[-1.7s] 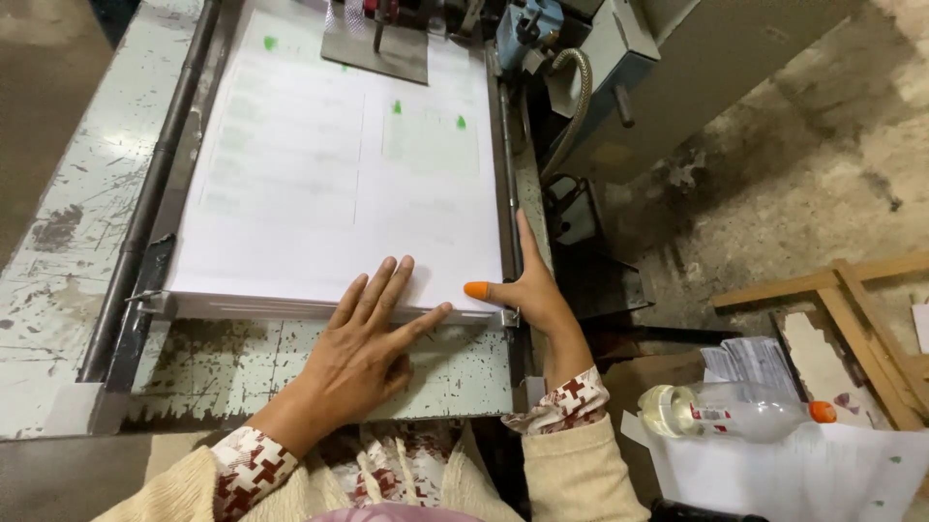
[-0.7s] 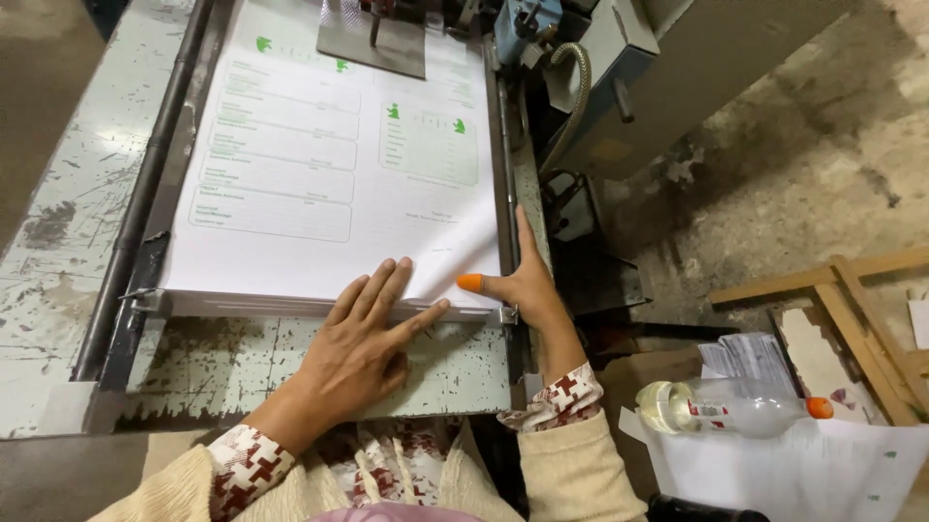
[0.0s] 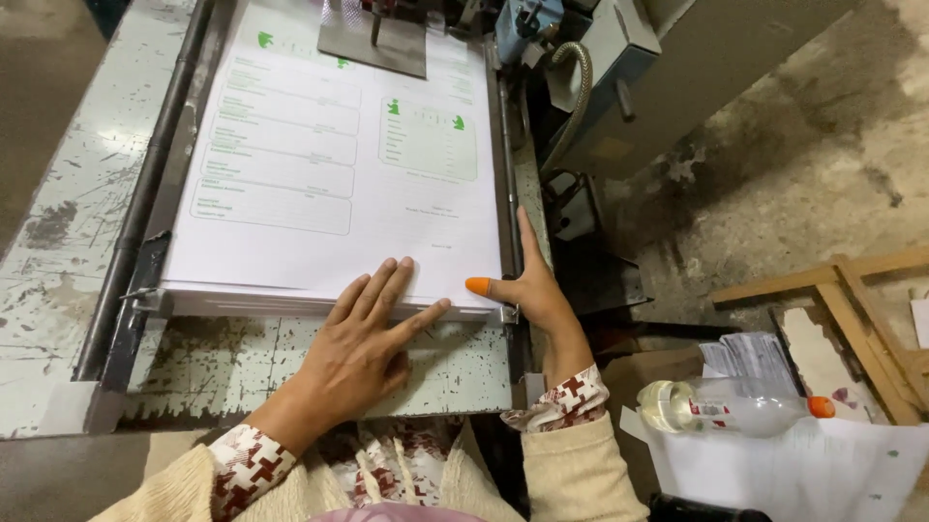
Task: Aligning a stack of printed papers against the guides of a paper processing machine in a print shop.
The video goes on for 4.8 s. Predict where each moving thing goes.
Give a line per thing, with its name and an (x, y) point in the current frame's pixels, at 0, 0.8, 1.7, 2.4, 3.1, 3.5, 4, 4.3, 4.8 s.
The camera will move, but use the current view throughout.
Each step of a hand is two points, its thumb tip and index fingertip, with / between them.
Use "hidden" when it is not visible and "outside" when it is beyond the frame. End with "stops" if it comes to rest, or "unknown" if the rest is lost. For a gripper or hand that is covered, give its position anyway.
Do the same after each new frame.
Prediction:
left hand: (411, 363)/(447, 301) (391, 353)/(434, 290) stops
right hand: (471, 279)/(522, 207) (452, 277)/(518, 201) (455, 270)/(524, 203) (467, 282)/(524, 206) (460, 282)/(522, 208) (457, 288)/(521, 206) (463, 285)/(524, 209) stops

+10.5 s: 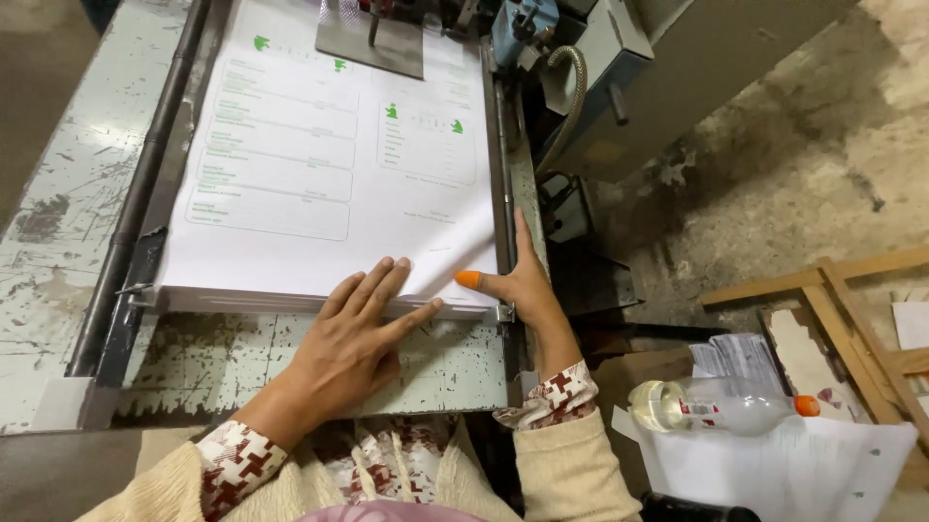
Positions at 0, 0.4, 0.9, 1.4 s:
left hand: (384, 350)/(441, 301) (385, 351)/(440, 300) (386, 348)/(441, 300) (407, 359)/(441, 300)

